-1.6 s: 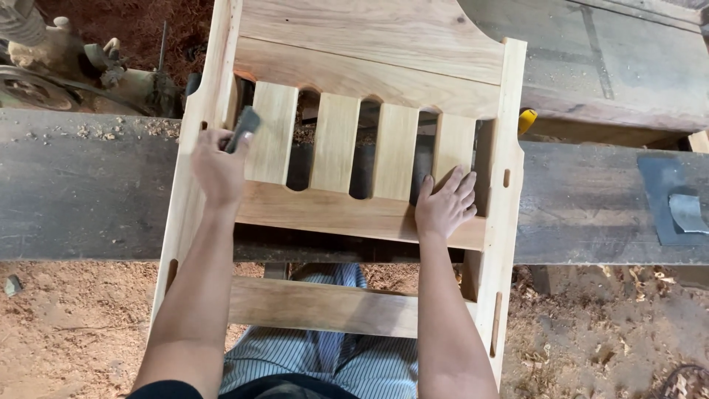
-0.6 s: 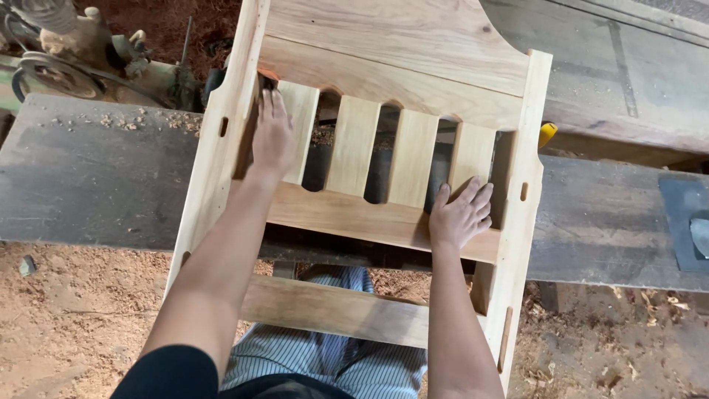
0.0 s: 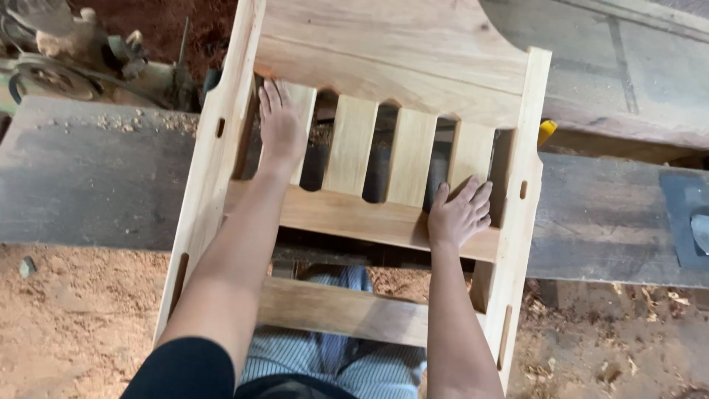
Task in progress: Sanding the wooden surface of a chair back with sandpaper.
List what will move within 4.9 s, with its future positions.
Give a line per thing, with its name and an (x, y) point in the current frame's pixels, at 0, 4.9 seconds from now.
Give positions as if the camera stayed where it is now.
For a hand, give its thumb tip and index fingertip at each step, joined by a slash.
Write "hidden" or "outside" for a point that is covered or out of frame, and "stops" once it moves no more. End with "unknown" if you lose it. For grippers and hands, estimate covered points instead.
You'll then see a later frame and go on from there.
right hand: (444, 185)/(478, 178) outside

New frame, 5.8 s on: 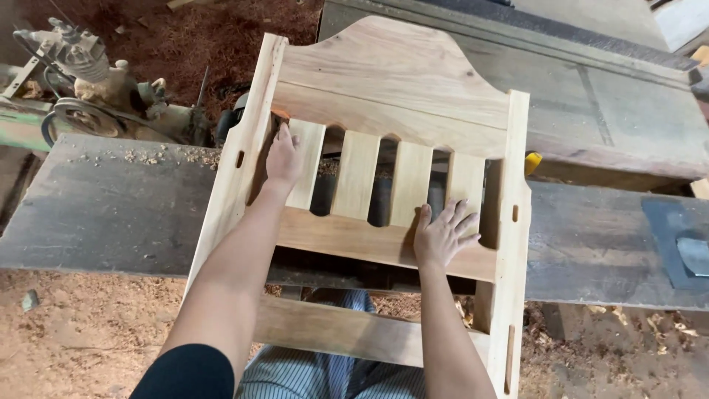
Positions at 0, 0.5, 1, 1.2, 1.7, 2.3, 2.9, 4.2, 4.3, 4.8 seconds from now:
left hand: (295, 143)/(281, 129) (295, 140)/(285, 122) (299, 147)/(291, 124) (294, 142)/(286, 118) (294, 148)/(289, 127) (295, 141)/(291, 119) (295, 153)/(293, 134) (285, 153)/(286, 131) (283, 146)/(282, 132) (283, 146)/(278, 136)

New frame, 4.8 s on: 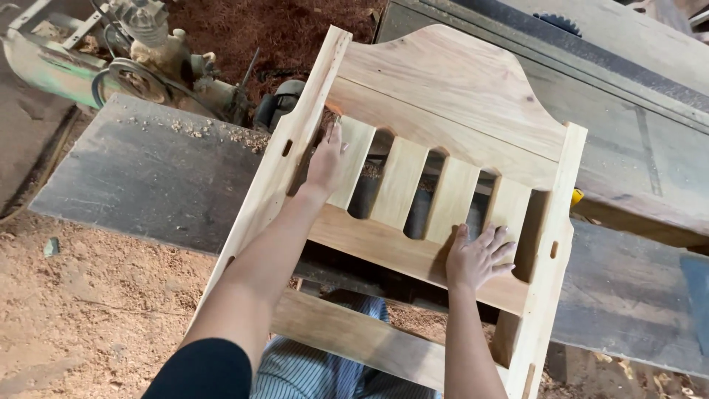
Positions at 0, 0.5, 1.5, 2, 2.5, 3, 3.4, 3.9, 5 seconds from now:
folded dark sandpaper: (331, 132) (328, 140) (317, 170) (313, 173) (312, 177) (312, 170) (309, 171) (319, 156) (341, 117)
left hand: (336, 139)/(331, 128) (331, 150)/(327, 138) (319, 165)/(318, 159) (312, 177)/(315, 168) (317, 185)/(318, 171) (322, 170)/(318, 168) (311, 167)/(317, 177) (331, 166)/(323, 153) (347, 135)/(344, 128)

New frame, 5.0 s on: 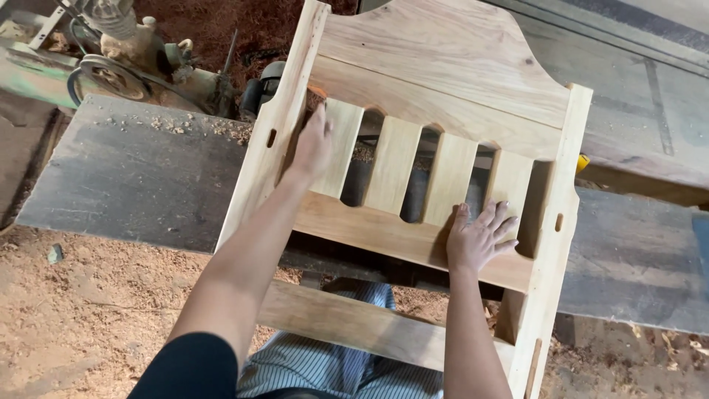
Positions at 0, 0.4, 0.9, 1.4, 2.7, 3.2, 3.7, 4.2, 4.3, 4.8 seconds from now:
folded dark sandpaper: (320, 110) (318, 113) (307, 143) (319, 108) (311, 133) (297, 177) (365, 243) (471, 229) stops
left hand: (328, 129)/(325, 121) (326, 125)/(325, 121) (316, 146)/(317, 145) (328, 120)/(322, 111) (318, 137)/(321, 144) (304, 182)/(308, 173) (359, 244)/(360, 242) (357, 174)/(323, 141) (373, 152)/(343, 117) (399, 162)/(386, 121)
right hand: (465, 205)/(494, 201) (464, 207)/(494, 204) (464, 207)/(496, 204) (465, 207)/(496, 203) (464, 210)/(495, 206) (464, 212)/(497, 209) (377, 252)/(390, 226) (488, 239)/(502, 237) (485, 240)/(498, 237) (482, 239)/(496, 235)

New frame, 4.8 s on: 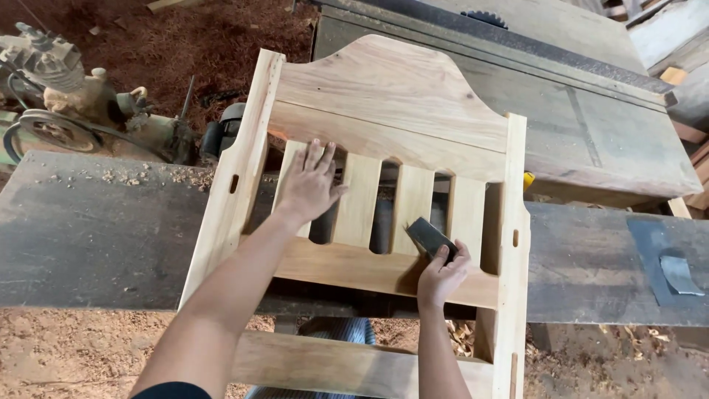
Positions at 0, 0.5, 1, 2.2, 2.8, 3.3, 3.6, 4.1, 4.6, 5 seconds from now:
folded dark sandpaper: (432, 239) (430, 241) (431, 244) (415, 225) (270, 134) (271, 145) (267, 146) (298, 130) (295, 139) (293, 135)
left hand: (358, 183)/(342, 146) (284, 133)/(267, 98) (262, 131)/(249, 106) (254, 152)/(238, 131) (245, 145)/(242, 137) (242, 143)/(238, 133) (239, 143)/(238, 134) (239, 143)/(238, 136) (238, 142)/(236, 135) (240, 145)/(226, 128)
right hand: (445, 247)/(457, 241) (443, 247)/(454, 243) (444, 250)/(454, 245) (406, 235)/(418, 238) (276, 145)/(280, 138) (281, 149)/(278, 148) (275, 147)/(275, 148) (296, 127)/(296, 129) (290, 143)/(305, 133) (277, 142)/(298, 131)

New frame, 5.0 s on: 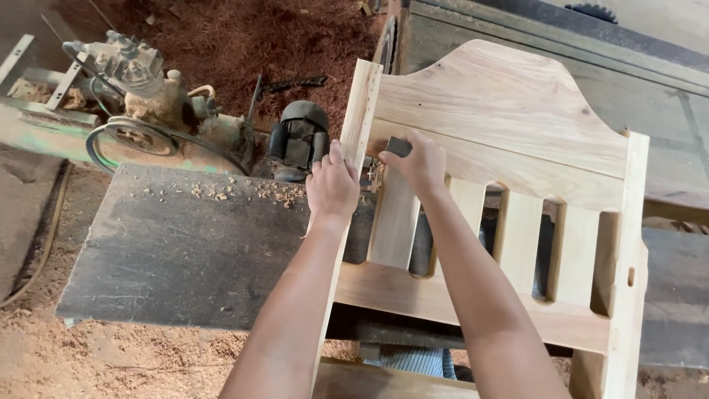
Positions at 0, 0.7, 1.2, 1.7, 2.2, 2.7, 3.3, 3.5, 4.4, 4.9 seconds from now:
folded dark sandpaper: (399, 147) (403, 150) (379, 149) (375, 145) (382, 152) (493, 209) outside hidden hidden hidden
left hand: (346, 158)/(331, 138) (338, 143)/(335, 156) (336, 145)/(333, 158) (334, 144)/(332, 156) (323, 150)/(322, 138) (345, 145)/(342, 147) (359, 176)/(338, 149) (361, 206)/(328, 175) (344, 257)/(297, 243) (325, 296)/(291, 270)
right hand: (381, 154)/(403, 143) (387, 163)/(398, 151) (368, 159)/(379, 149) (365, 150)/(376, 142) (378, 158)/(386, 145) (486, 206)/(494, 211) outside outside outside outside

